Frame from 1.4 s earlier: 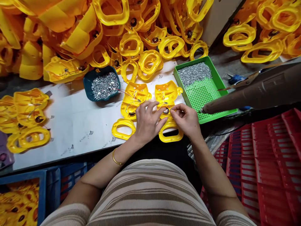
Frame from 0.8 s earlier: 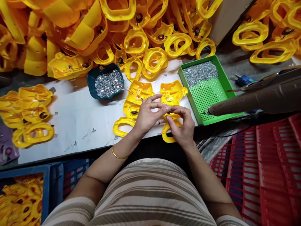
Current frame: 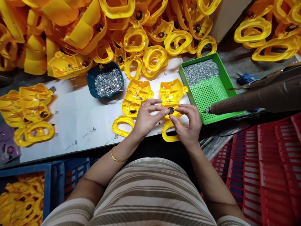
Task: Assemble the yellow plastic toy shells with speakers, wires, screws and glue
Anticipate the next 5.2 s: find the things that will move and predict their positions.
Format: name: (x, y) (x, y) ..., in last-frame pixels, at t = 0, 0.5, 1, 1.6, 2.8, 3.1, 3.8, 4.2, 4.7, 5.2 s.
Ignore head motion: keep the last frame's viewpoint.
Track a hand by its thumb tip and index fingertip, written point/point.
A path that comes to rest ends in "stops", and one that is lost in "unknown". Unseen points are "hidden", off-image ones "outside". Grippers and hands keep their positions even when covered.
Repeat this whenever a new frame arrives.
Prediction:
yellow toy shell with handle: (172, 105) (172, 105) (171, 106) (166, 110) (164, 113) (164, 113) (166, 111) (166, 110) (164, 110) (167, 100)
small round speaker: (171, 110) (173, 111) (169, 110) (164, 114) (165, 103) stops
left hand: (169, 110)/(168, 109) (167, 115)/(164, 102) (164, 116)/(164, 95) (161, 118)/(162, 101) (161, 126)/(161, 124) (163, 123)/(164, 118) (163, 147)/(164, 139) (163, 146)/(163, 140) (163, 146)/(163, 139) (138, 121)/(133, 111)
right hand: (171, 115)/(175, 110) (174, 113)/(174, 109) (170, 110)/(171, 107) (167, 115)/(166, 114) (161, 129)/(160, 122) (162, 127)/(161, 121) (168, 123)/(166, 122) (166, 122)/(166, 122) (167, 130)/(162, 121) (178, 119)/(173, 108)

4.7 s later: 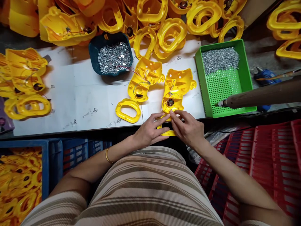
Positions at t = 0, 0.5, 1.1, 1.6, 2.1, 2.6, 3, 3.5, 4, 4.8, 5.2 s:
yellow toy shell with handle: (174, 99) (179, 88) (177, 86) stops
yellow toy shell with handle: (139, 88) (138, 86) (142, 90) (141, 88) (141, 88) (144, 90) (144, 90) (146, 92) (147, 90) (143, 96) (143, 96)
small round speaker: (139, 95) (141, 97) (143, 98) (145, 95) (139, 93) (143, 94) (143, 95) (144, 96) (144, 94) hidden hidden
left hand: (167, 136)/(168, 129) (145, 107)/(141, 96) (139, 104)/(136, 93) (141, 96)/(141, 90) (137, 91)/(137, 92) (137, 96)/(129, 77) (138, 99)/(131, 78) (143, 98)/(133, 76) (127, 76)/(126, 73) (145, 85)/(147, 87) (150, 87)/(149, 89)
right hand: (174, 120)/(169, 111) (187, 110)/(184, 97) (148, 98)/(147, 97) (149, 96)/(149, 96) (141, 96)/(139, 90) (144, 94)/(147, 92) (143, 96)/(148, 95) (147, 97)/(148, 98) (148, 95)/(148, 93) (157, 85)/(145, 78) (155, 85)/(155, 85)

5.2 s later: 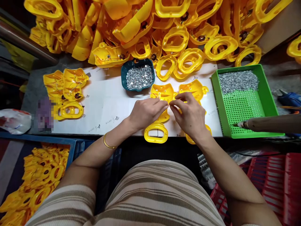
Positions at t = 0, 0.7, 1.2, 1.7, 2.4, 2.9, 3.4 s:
yellow toy shell with handle: (161, 113) (159, 108) (160, 108) (161, 113) (163, 117) (164, 120) (164, 122)
left hand: (167, 106)/(165, 106) (157, 125)/(151, 117) (157, 126)/(155, 123) (154, 118)/(152, 114) (159, 110)/(163, 103) (163, 111)/(163, 107) (171, 115)/(169, 105)
right hand: (172, 103)/(171, 103) (160, 117)/(160, 118) (158, 123)/(159, 120) (169, 133)/(160, 124) (174, 138)/(163, 130) (173, 124)/(171, 115) (173, 108)/(170, 102)

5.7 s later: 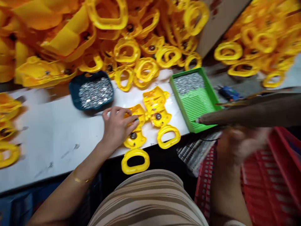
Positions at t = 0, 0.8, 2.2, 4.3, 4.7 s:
yellow toy shell with handle: (135, 134) (136, 136) (138, 133) (136, 134) (119, 132)
electric screwdriver: (254, 113) outside (266, 80) hidden (266, 92)
left hand: (137, 118)/(138, 118) (137, 122)/(137, 121) (139, 120)/(140, 118) (138, 117)/(138, 117) (128, 116)/(130, 115)
right hand: (220, 122)/(215, 105) (249, 74)/(240, 70) (272, 71)/(251, 59) unknown

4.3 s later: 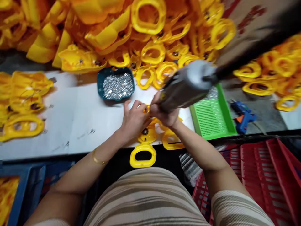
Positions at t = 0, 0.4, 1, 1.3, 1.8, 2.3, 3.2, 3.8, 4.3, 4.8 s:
yellow toy shell with handle: (172, 134) (172, 134) (171, 119) (174, 121) (176, 126) (173, 123) (171, 122) (171, 122) (167, 123) (166, 124)
yellow toy shell with handle: (146, 132) (131, 128) stops
electric screwdriver: hidden (276, 115) (262, 118) (272, 126) (253, 136) stops
left hand: (149, 117)/(149, 118) (140, 115)/(141, 114) (167, 117)/(165, 112) (168, 116)/(168, 116) (169, 119)/(168, 118) (171, 122)/(174, 121) (171, 112)/(175, 107) (170, 113)/(171, 112) (168, 111)/(169, 112) (168, 112)/(168, 111)

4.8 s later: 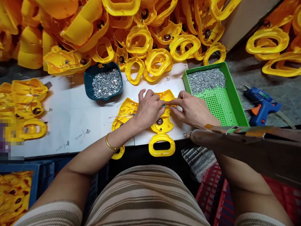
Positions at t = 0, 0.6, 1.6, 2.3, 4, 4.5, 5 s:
electric screwdriver: (252, 148) (252, 148) outside outside (219, 74) (235, 67) (258, 58)
left hand: (165, 106)/(165, 105) (165, 105)/(164, 108) (164, 110)/(163, 112) (164, 110)/(163, 111) (166, 105)/(163, 107) (164, 103)/(165, 101) (166, 104)/(166, 105)
right hand: (172, 107)/(168, 104) (227, 100)/(205, 87) outside/(295, 80) (285, 80)/(275, 80) (182, 83)/(183, 74) unknown

